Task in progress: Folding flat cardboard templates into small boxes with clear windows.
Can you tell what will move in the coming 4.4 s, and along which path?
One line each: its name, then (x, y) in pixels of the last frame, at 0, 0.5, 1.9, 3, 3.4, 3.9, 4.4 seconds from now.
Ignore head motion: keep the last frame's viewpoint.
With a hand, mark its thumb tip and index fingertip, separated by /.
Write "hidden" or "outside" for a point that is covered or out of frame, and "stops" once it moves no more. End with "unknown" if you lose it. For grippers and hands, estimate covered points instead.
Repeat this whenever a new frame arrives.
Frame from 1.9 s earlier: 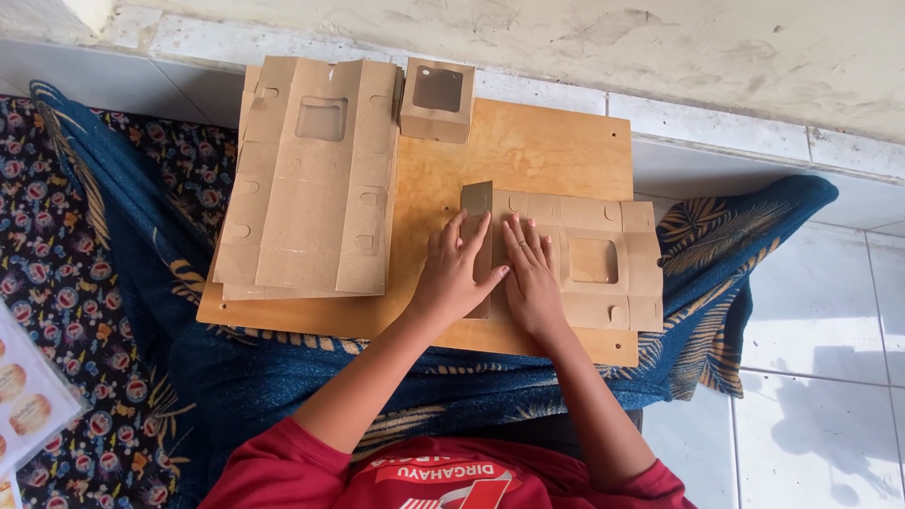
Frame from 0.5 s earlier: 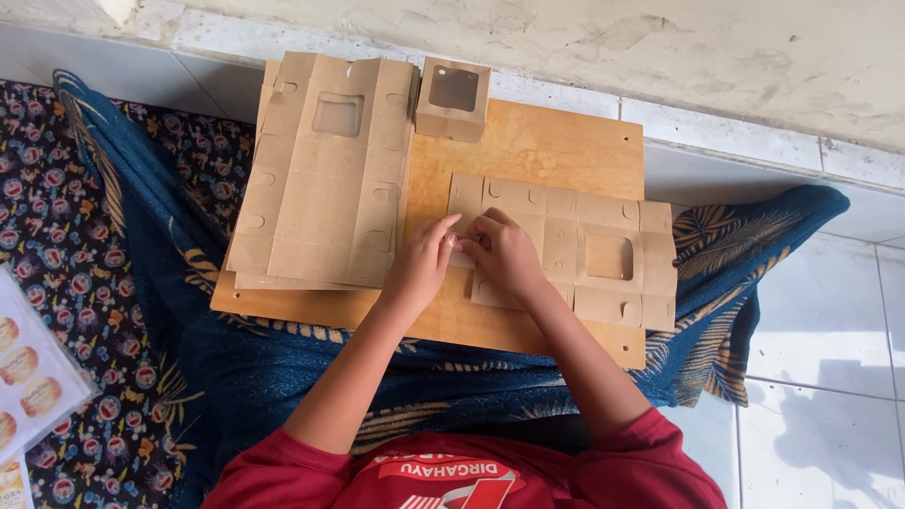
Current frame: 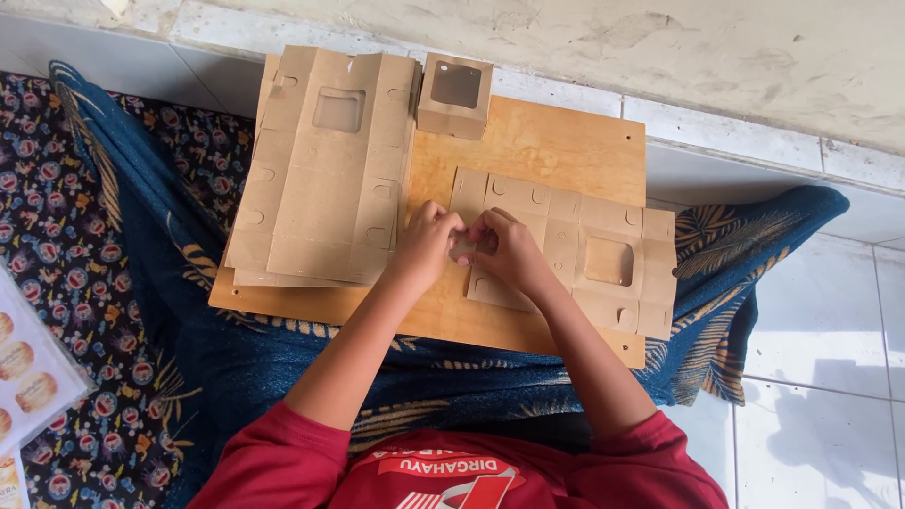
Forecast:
left hand: (454, 245)/(455, 230) (451, 246)/(456, 222) (453, 241)/(455, 215) (457, 256)/(459, 251) (456, 258)/(465, 249) (461, 254)/(464, 250) (468, 261)/(470, 246)
right hand: (462, 264)/(474, 241) (461, 263)/(475, 241) (463, 264)/(481, 237) (483, 316)/(486, 270) (478, 307)/(482, 273) (498, 250)/(500, 248) (482, 263)/(496, 243)

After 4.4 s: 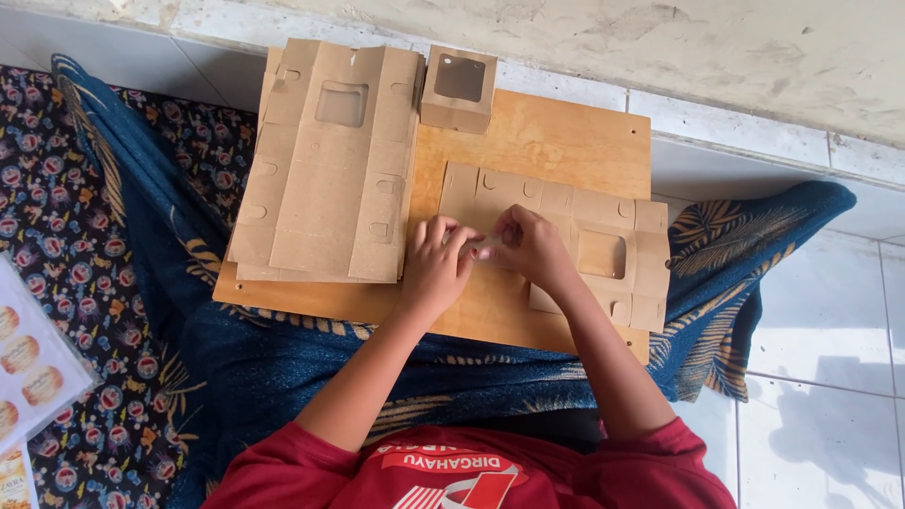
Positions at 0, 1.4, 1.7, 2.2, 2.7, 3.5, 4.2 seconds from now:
brown cardboard box template with window: (553, 246) (553, 246) (552, 237) (544, 234) (528, 229) (520, 245) (517, 230)
left hand: (471, 254)/(474, 239) (480, 257)/(487, 246) (487, 243)/(490, 244) (491, 231)/(479, 237) (487, 250)/(485, 237) (468, 270)/(475, 261) (489, 275)/(502, 243)
right hand: (486, 256)/(500, 236) (501, 268)/(505, 248) (512, 251)/(505, 246) (509, 244)/(508, 249) (509, 246)/(500, 243) (508, 285)/(501, 276) (504, 250)/(516, 235)

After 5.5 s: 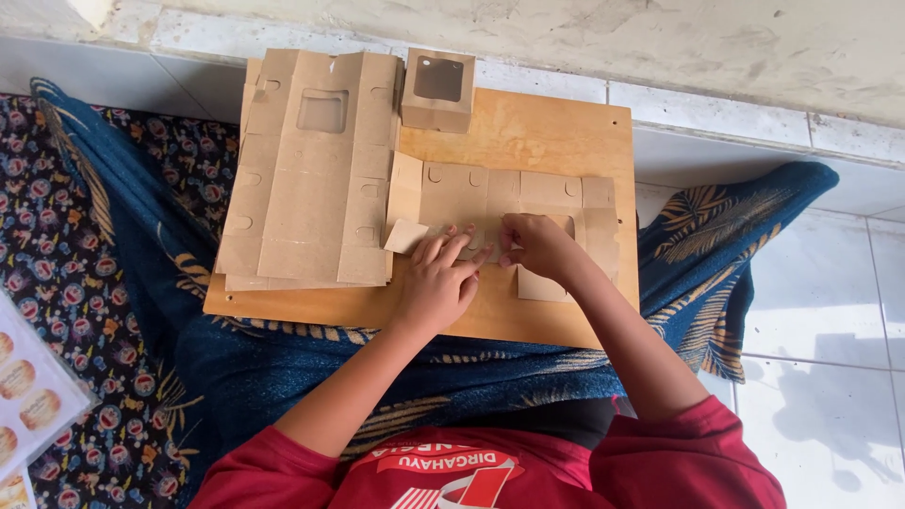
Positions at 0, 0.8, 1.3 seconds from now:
right hand: (502, 269)/(508, 249) (516, 309)/(519, 262) (541, 267)/(535, 263)

